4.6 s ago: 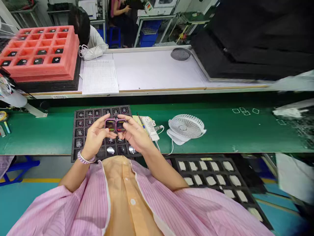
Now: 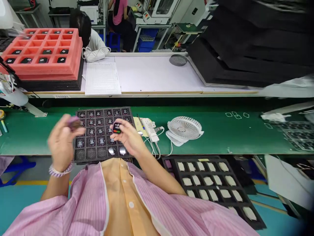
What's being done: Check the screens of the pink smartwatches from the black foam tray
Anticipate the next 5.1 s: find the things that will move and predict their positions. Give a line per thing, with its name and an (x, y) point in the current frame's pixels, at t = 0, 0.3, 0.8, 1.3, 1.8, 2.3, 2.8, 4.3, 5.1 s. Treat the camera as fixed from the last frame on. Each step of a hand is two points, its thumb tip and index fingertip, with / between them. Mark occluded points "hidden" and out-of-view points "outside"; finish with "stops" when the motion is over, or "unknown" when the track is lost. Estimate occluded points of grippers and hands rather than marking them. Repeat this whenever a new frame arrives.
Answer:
pink smartwatch: (74, 123) (88, 147) (81, 155) stops
pink smartwatch: (117, 128) (98, 147) (90, 154) (91, 154) (91, 154) hidden hidden hidden hidden
pink smartwatch: (112, 151) (112, 151) (112, 151) (113, 152) (115, 153) (101, 138) (89, 143) stops
pink smartwatch: (123, 151) (123, 151) (123, 151) (123, 151) (121, 152) (112, 143) (98, 149) stops
left hand: (77, 129)/(78, 123) (89, 146)/(89, 141) (83, 160)/(83, 149) (94, 156)/(96, 150) (115, 155)/(115, 153) (107, 140)/(104, 131) (95, 145)/(92, 134) stops
right hand: (120, 126)/(118, 121) (95, 148)/(98, 143) (92, 160)/(89, 149) (105, 154)/(104, 147) (121, 152)/(121, 151) (114, 143)/(110, 137) (102, 151)/(100, 138) (105, 149)/(102, 139) (102, 149)/(100, 138)

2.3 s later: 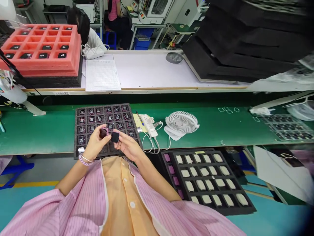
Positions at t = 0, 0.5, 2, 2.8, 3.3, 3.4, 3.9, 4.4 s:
pink smartwatch: (104, 133) (93, 138) (95, 139) (94, 140) (95, 139) (96, 139) (95, 136) (96, 132)
pink smartwatch: (115, 137) (104, 141) (105, 140) (104, 140) (105, 139) (106, 139) (104, 136) (107, 131)
left hand: (110, 134)/(107, 126) (99, 139)/(95, 129) (100, 140)/(98, 129) (99, 140)/(97, 130) (101, 139)/(98, 130) (101, 138)/(99, 130) (101, 137)/(97, 128) (97, 134)/(96, 123)
right hand: (117, 137)/(112, 132) (107, 143)/(103, 133) (110, 141)/(106, 133) (107, 141)/(104, 132) (108, 140)/(105, 132) (108, 140)/(105, 132) (107, 137)/(104, 129) (107, 133)/(107, 124)

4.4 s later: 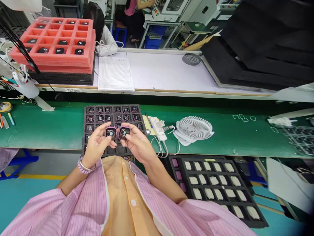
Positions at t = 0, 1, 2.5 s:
left hand: (113, 135)/(110, 123) (115, 139)/(111, 131) (112, 138)/(112, 131)
right hand: (124, 134)/(122, 124) (121, 141)/(121, 128) (121, 140)/(120, 131)

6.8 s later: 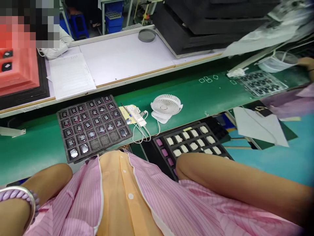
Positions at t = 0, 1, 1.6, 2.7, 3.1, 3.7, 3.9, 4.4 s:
pink smartwatch: hidden (57, 137) (100, 118) (102, 117) (91, 94) (57, 6) outside (90, 86)
pink smartwatch: hidden (123, 123) (116, 114) (116, 111) (107, 87) outside outside (107, 81)
right hand: (154, 149)/(160, 152) (112, 131)/(107, 112) (115, 122)/(112, 106) (113, 118)/(112, 105) (110, 78)/(102, 77) (92, 13)/outside outside (107, 89)/(100, 71)

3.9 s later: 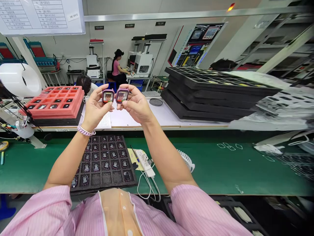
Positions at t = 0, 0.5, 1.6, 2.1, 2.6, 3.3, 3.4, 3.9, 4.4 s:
pink smartwatch: (108, 96) (110, 125) hidden hidden (104, 146) (113, 158) (114, 158) (115, 162) (114, 164)
pink smartwatch: (122, 96) (121, 125) (129, 136) (131, 141) (132, 146) (124, 157) (124, 157) (124, 161) (125, 162)
left hand: (119, 102)/(110, 86) (115, 130)/(111, 118) unknown
right hand: (120, 101)/(120, 87) (120, 130)/(119, 119) (135, 136)/(131, 130) unknown

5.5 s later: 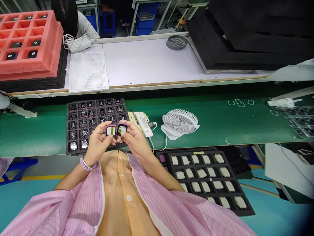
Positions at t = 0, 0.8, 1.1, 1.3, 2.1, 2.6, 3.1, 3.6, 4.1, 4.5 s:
right hand: (118, 133)/(120, 122) (122, 133)/(121, 123) (125, 127)/(122, 124) (123, 131)/(122, 122) (122, 132)/(122, 121) (124, 130)/(122, 120) (122, 135)/(122, 119) (124, 131)/(122, 120) (124, 134)/(124, 122) (127, 127)/(125, 122)

